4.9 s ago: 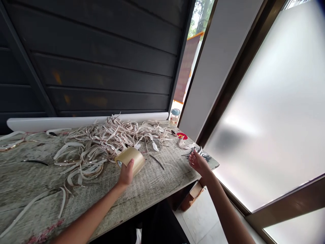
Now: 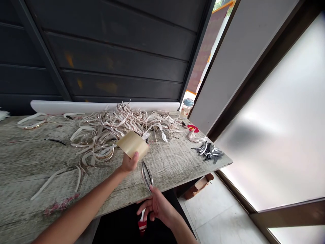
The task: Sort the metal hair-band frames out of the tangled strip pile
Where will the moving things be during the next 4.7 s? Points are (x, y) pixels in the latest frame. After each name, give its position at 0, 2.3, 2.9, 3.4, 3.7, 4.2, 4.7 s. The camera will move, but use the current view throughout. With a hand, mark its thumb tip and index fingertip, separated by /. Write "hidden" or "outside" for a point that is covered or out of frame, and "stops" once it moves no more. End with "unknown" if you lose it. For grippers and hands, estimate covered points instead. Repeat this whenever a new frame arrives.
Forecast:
roll of clear tape: (133, 146) (122, 154) (132, 154) (139, 155) stops
curved metal strip: (149, 174) (154, 173) (154, 172) (156, 173) (155, 175) (157, 178) (156, 175)
left hand: (139, 153)/(145, 146) (127, 152)/(137, 149) unknown
right hand: (150, 183)/(137, 207) (149, 186)/(141, 198) (149, 186)/(141, 198) (155, 182)/(143, 199) (151, 184)/(142, 194) (158, 187)/(145, 199) (156, 181)/(143, 194)

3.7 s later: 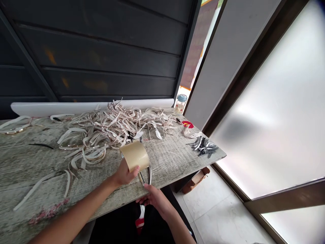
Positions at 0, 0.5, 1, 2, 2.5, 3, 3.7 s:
curved metal strip: (150, 174) (151, 176) (151, 173) (150, 171) (183, 160) (202, 140) hidden
curved metal strip: (141, 178) (142, 179) (143, 178) (142, 173) (176, 160) (197, 140) hidden
right hand: (145, 182)/(137, 193) (151, 185)/(139, 198) (150, 179)/(137, 193) (147, 182)/(138, 196) (177, 169)/(172, 182) (200, 138)/(198, 138) (142, 138)/(140, 134)

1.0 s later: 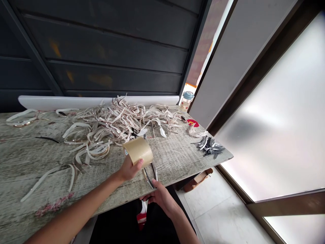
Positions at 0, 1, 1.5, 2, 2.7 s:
curved metal strip: (154, 172) (153, 170) (189, 160) (209, 140) hidden
curved metal strip: (147, 177) (145, 171) (181, 160) (203, 140) hidden
right hand: (154, 178)/(140, 191) (150, 181)/(141, 194) (182, 170)/(177, 183) (207, 138)/(204, 138) (146, 136)/(143, 132)

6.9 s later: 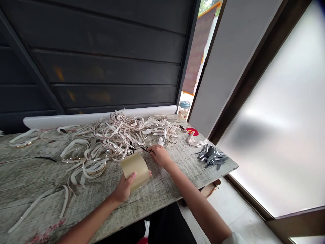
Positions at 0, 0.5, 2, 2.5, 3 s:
roll of clear tape: (135, 171) (134, 171) (118, 162) stops
dark curved metal strip: (146, 149) (152, 150) (140, 197) (140, 200) (140, 200)
curved metal strip: hidden hidden (162, 177) (162, 177) (148, 186)
left hand: (137, 170)/(146, 175) (138, 171)/(146, 171) (121, 159)/(122, 155) unknown
right hand: (151, 152)/(148, 150) (155, 149)/(151, 146) (148, 201)/(142, 202) (145, 202)/(140, 202) (161, 182)/(148, 187)

